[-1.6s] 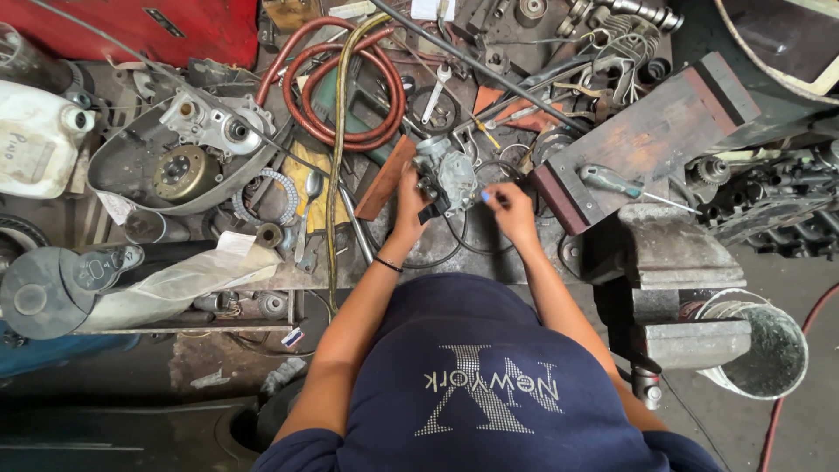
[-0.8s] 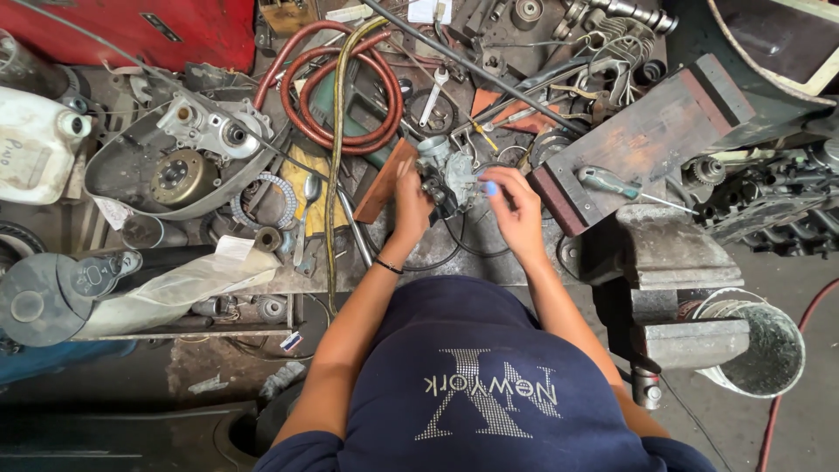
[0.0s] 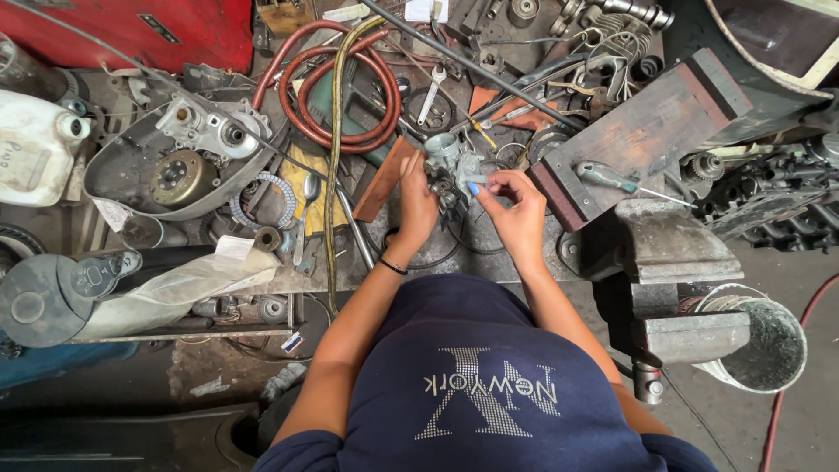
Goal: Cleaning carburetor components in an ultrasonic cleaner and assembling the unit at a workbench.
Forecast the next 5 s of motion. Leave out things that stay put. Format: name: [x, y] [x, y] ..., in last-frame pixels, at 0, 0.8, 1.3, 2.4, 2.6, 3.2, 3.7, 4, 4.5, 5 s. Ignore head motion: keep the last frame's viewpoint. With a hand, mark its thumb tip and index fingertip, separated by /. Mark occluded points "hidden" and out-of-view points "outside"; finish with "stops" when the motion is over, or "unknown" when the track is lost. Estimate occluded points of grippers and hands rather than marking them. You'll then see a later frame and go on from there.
left hand: [432, 188]/[427, 148] [431, 181]/[436, 155] [431, 185]/[436, 166] [446, 177]/[448, 145] [447, 176]/[447, 149] [451, 156]/[454, 151] [465, 175]/[445, 157] [425, 145]/[427, 167] [425, 144]/[425, 162] [433, 154]/[429, 149]
right hand: [474, 188]/[487, 187] [483, 177]/[495, 171] [491, 178]/[502, 179] [488, 181]/[504, 183] [486, 181]/[504, 186] [489, 185]/[501, 184] [499, 192]/[504, 186] [487, 220]/[484, 214] [493, 183]/[492, 175] [468, 187]/[484, 184]

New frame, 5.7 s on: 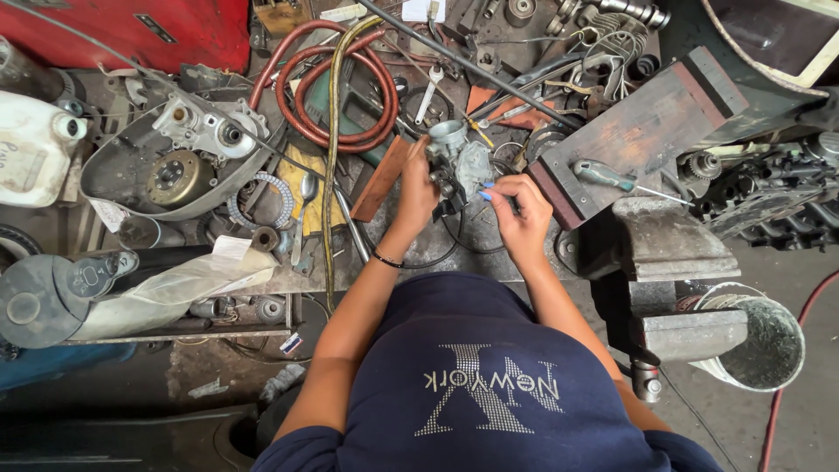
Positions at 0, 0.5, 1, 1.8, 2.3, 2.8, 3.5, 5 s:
grey metal carburetor body: [460, 167] [470, 166] [464, 166] [492, 163] [493, 162] [492, 164] [473, 180] [477, 161]
left hand: [448, 164]/[440, 142] [452, 176]/[453, 152] [445, 180]/[447, 157] [485, 204]/[487, 169] [495, 203]/[497, 180] [465, 165]/[458, 164] [442, 147]/[461, 131] [471, 192]/[438, 138]
right hand: [484, 187]/[491, 192] [493, 188]/[500, 192] [490, 184]/[494, 196] [538, 181]/[525, 178] [518, 187]/[524, 171] [513, 200]/[528, 198] [510, 214]/[527, 211] [516, 185]/[527, 186]

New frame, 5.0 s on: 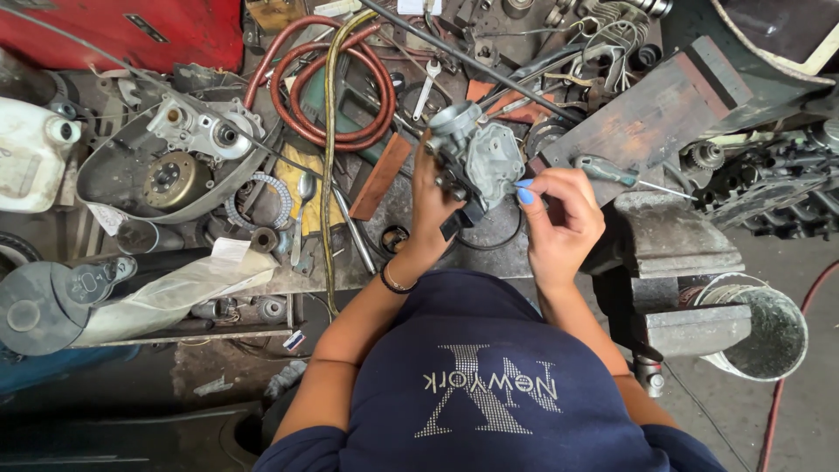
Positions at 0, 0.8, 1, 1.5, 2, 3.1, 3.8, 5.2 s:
grey metal carburetor body: [477, 157] [490, 141] [489, 141] [500, 162] [446, 136] [442, 134] [459, 160] [477, 151]
green-handled screwdriver: [627, 177] [638, 162] [680, 155] [705, 165] [622, 154] [610, 159] stops
left hand: [471, 189]/[437, 135] [500, 191]/[495, 162] [500, 186]/[493, 164] [488, 179]/[482, 149] [435, 145]/[439, 130] [422, 157]/[421, 142] [470, 181]/[433, 142] [469, 218]/[433, 123]
right hand: [518, 184]/[529, 185] [612, 176]/[631, 146] [682, 159]/[710, 150] [770, 178]/[773, 141] [608, 165]/[605, 129] [586, 169]/[602, 136] [493, 199]/[509, 190] [511, 196]/[524, 194]

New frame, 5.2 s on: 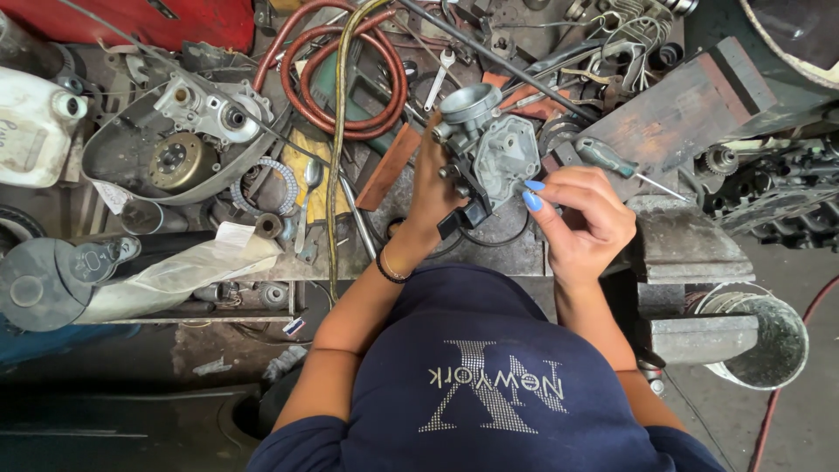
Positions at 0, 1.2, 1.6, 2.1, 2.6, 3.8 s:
grey metal carburetor body: [489, 146] [492, 140] [485, 132] [422, 115] [419, 126] [438, 120]
left hand: [477, 213]/[445, 115] [499, 182]/[488, 147] [493, 176]/[477, 116] [430, 155]/[422, 120] [422, 166]/[404, 132] [446, 150]/[437, 118]
right hand: [522, 193]/[535, 192] [496, 169]/[507, 158] [506, 158]/[517, 155] [622, 129]/[606, 150] [503, 192]/[499, 187] [506, 113]/[510, 93]

